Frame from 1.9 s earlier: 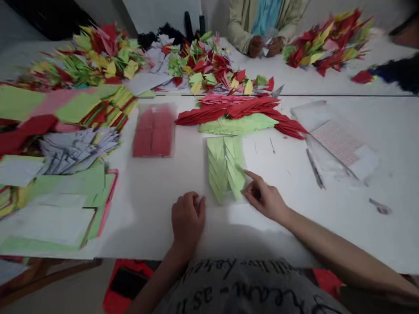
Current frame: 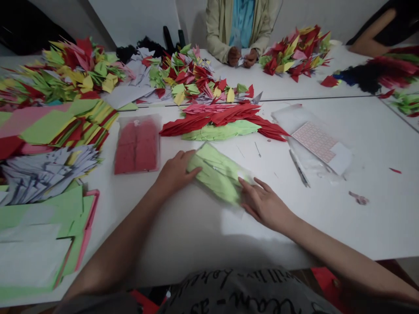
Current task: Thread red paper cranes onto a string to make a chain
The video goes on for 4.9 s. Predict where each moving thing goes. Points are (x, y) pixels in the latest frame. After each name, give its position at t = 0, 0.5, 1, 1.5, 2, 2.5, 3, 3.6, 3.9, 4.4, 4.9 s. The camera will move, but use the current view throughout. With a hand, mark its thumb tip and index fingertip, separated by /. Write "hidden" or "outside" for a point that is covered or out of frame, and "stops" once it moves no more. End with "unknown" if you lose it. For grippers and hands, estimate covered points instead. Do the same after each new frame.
clear packet of green paper cranes: (219, 174) (218, 187) (215, 188) stops
left hand: (200, 168)/(195, 151) (216, 199)/(217, 180) (234, 223)/(248, 199) (235, 226)/(249, 199) (235, 226)/(249, 198) (236, 227)/(248, 199) (236, 227)/(247, 199) (235, 227)/(247, 199) (235, 228)/(247, 199) (224, 193)/(225, 174) (219, 202)/(213, 173)
right hand: (243, 204)/(240, 179) (249, 206)/(249, 168) (246, 213)/(249, 164) (269, 175)/(253, 175) (258, 181)/(245, 183) (246, 195)/(242, 184) (244, 206)/(242, 183) (245, 202)/(244, 179) (243, 206)/(237, 185) (233, 191)/(231, 167) (218, 207)/(218, 174)

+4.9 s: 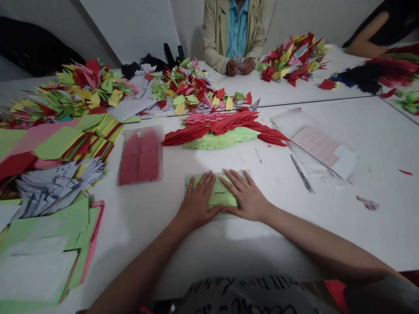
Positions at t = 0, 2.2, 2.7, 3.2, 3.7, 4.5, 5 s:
clear packet of green paper cranes: (217, 194) (133, 161) (136, 159) (134, 158) (136, 157) (129, 157) (129, 157)
string of red paper cranes: (189, 134) (189, 134) (189, 134) (189, 134) (189, 134) (184, 129) (214, 182)
left hand: (223, 206)/(217, 178) (114, 171)/(112, 171) (119, 170)/(110, 167) (148, 152)/(128, 142) (157, 152)/(139, 143) (170, 141)/(173, 142) (206, 179)/(220, 180)

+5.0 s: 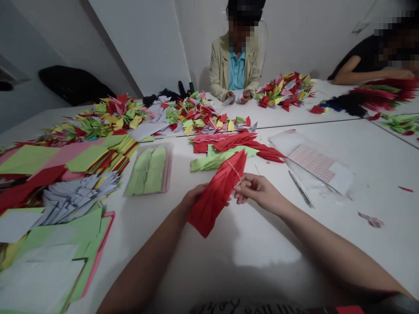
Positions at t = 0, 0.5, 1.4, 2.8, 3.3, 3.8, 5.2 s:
string of red paper cranes: (218, 193) (222, 209) (227, 214) (251, 177) (250, 190) (248, 184) (248, 186)
left hand: (211, 190)/(224, 192) (211, 207)/(232, 213) (226, 225)/(240, 215) (211, 191)/(213, 188) (214, 192)/(215, 189) (212, 190)/(211, 186) (211, 193)/(211, 177)
right hand: (235, 188)/(233, 185) (266, 162)/(262, 169) (248, 203)/(242, 196) (290, 166)/(289, 166) (256, 192)/(250, 179) (259, 177)/(252, 179) (281, 195)/(278, 187)

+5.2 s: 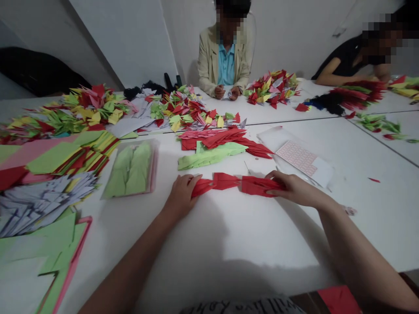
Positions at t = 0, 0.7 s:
string of red paper cranes: (237, 184) (224, 196)
left hand: (200, 193)/(200, 176) (238, 210)/(236, 183)
right hand: (268, 192)/(266, 184) (248, 207)/(240, 187)

